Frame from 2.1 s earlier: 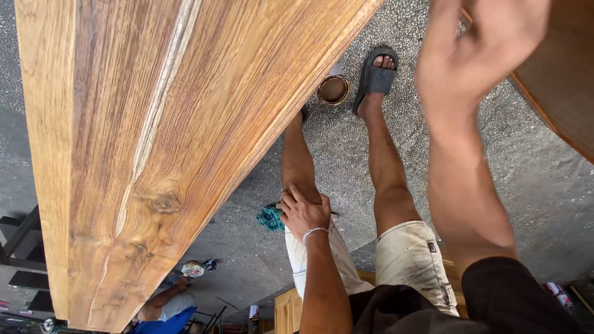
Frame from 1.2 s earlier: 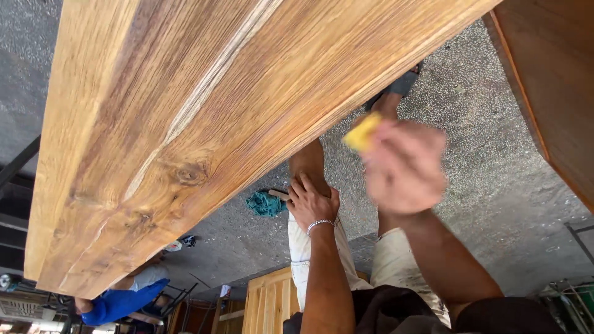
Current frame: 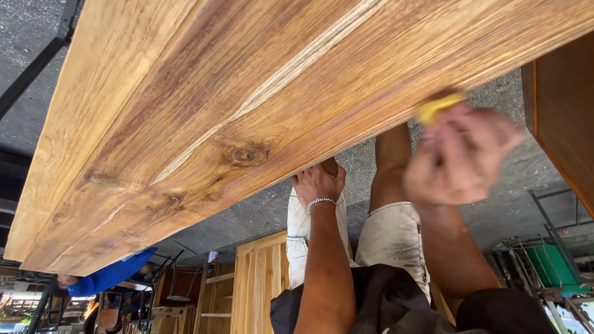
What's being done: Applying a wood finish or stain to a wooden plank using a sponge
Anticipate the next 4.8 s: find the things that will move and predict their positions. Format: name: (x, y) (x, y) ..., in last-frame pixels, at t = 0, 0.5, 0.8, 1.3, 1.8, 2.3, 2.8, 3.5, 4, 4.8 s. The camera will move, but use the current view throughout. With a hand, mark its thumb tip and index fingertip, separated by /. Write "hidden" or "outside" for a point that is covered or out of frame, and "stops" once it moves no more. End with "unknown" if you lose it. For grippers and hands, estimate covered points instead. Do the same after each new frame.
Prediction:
small yellow sponge: (439, 106) (320, 163) (358, 135) (383, 75) (358, 32) (363, 32) (375, 40) (390, 59) (452, 59) (549, 54)
left hand: (339, 168)/(319, 170) (335, 167)/(305, 147) (339, 161)/(310, 145) (333, 177)/(312, 168) (332, 172)/(315, 161) (331, 172)/(314, 160) (331, 171)/(314, 160) (329, 173)/(312, 163) (328, 175)/(310, 167) (301, 176)/(281, 158)
right hand: (425, 123)/(424, 125) (330, 171)/(326, 158) (361, 146)/(363, 126) (384, 82)/(385, 74) (366, 38)/(362, 33) (364, 36)/(365, 33) (379, 44)/(375, 40) (391, 65)/(392, 56) (468, 66)/(460, 46) (553, 76)/(567, 45)

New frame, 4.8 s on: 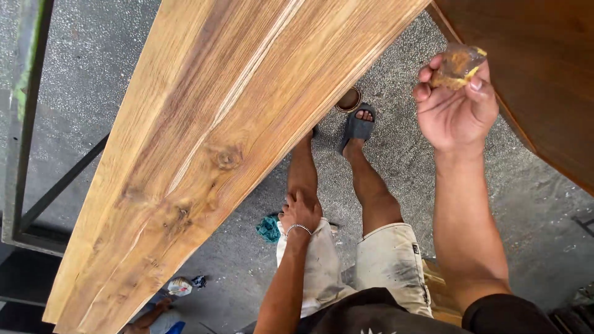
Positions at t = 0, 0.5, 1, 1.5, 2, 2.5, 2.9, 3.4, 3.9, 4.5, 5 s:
small yellow sponge: (458, 67) hidden hidden hidden hidden hidden hidden (407, 41) (368, 77) (352, 106) (365, 95)
right hand: (467, 80)/(465, 59) (501, 6)/outside (462, 20)/(466, 2) outside/(468, 24) (470, 7)/(467, 6) (452, 27)/(457, 5) (446, 18)/(453, 24) (410, 44)/(404, 25) (366, 87)/(367, 77) (351, 117)/(350, 108) (372, 100)/(360, 97)

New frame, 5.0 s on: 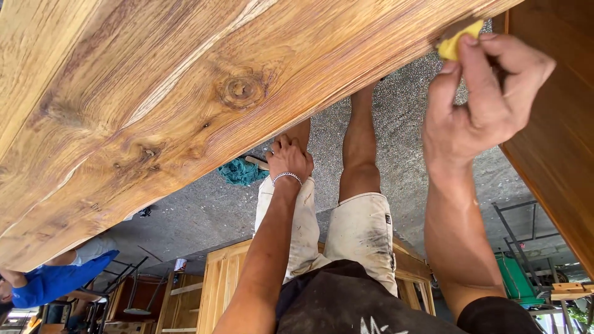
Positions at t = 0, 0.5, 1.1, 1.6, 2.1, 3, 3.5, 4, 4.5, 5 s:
small yellow sponge: (459, 38) (540, 21) (516, 27) (498, 32) (454, 60) (290, 168) (277, 179) (252, 190) (215, 184) (222, 166)
left hand: (303, 153)/(292, 148) (303, 153)/(291, 146) (305, 150)/(293, 144) (306, 149)/(294, 140) (306, 145)/(296, 143) (296, 140)/(293, 144) (268, 151)/(269, 146) (260, 181)/(280, 174) (241, 166)/(250, 154) (290, 174)/(277, 160)
right hand: (462, 49)/(455, 39) (541, 29)/(564, 11) (591, 11)/outside (486, 47)/(504, 33) (439, 78)/(455, 61) (294, 181)/(293, 175) (282, 188)/(281, 183) (281, 182)/(280, 176) (244, 183)/(236, 179) (229, 173)/(221, 171)

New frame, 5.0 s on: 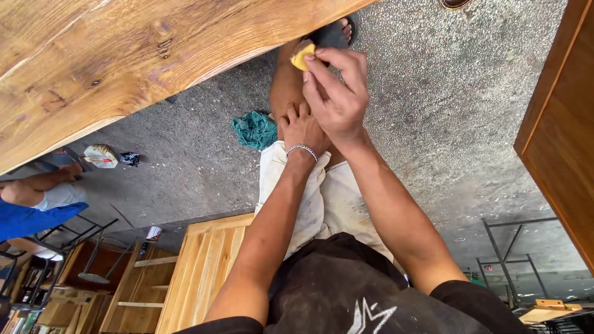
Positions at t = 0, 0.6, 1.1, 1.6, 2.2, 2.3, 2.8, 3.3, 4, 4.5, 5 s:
small yellow sponge: (303, 55) (435, 6) (349, 50) outside (328, 22) (286, 45) (291, 39) (256, 53) (293, 29) (326, 7) hidden
left hand: (330, 124)/(317, 106) (299, 135)/(289, 125) (300, 129)/(289, 119) (292, 140)/(282, 128) (286, 139)/(277, 132) (284, 137)/(277, 128) (281, 138)/(275, 129) (281, 136)/(273, 126) (280, 135)/(273, 127) (279, 137)/(274, 129) (279, 140)/(272, 130)
right hand: (305, 71)/(303, 59) (423, 26)/(447, 6) (349, 69)/(354, 56) (404, 16)/(408, 7) (324, 36)/(328, 17) (290, 63)/(286, 47) (291, 56)/(289, 44) (260, 68)/(254, 56) (330, 13)/outside (318, 17)/outside outside

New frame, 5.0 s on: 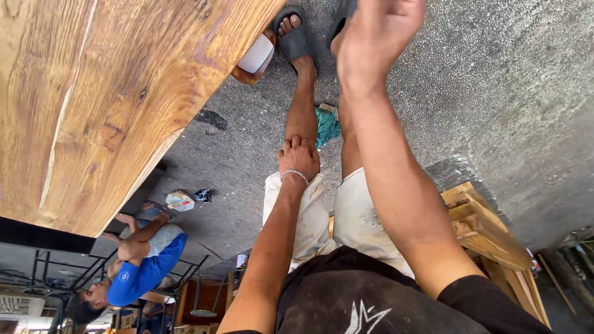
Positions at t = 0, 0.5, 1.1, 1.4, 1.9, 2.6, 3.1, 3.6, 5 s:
left hand: (313, 153)/(304, 145) (311, 156)/(303, 150) (313, 150)/(304, 141) (316, 147)/(307, 138) (334, 113)/(319, 105) (311, 107)/(308, 104) (340, 95)/(337, 85) (356, 77)/(350, 73) (378, 58)/(367, 47)
right hand: outside outside/(362, 14) outside (297, 90)/(292, 64) unknown

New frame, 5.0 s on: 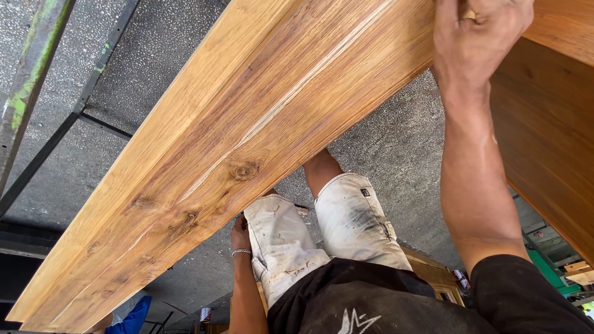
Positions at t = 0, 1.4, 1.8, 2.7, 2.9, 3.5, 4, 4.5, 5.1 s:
small yellow sponge: (469, 15) (348, 31) (289, 88) (254, 121) (243, 131) (258, 105) (259, 102) (213, 155) (245, 128)
right hand: outside/(457, 28) (347, 42)/(338, 39) (297, 90)/(288, 90) (261, 123)/(252, 124) (250, 131)/(242, 132) (260, 113)/(254, 109) (265, 108)/(253, 107) (221, 159)/(214, 158) (248, 135)/(239, 120)

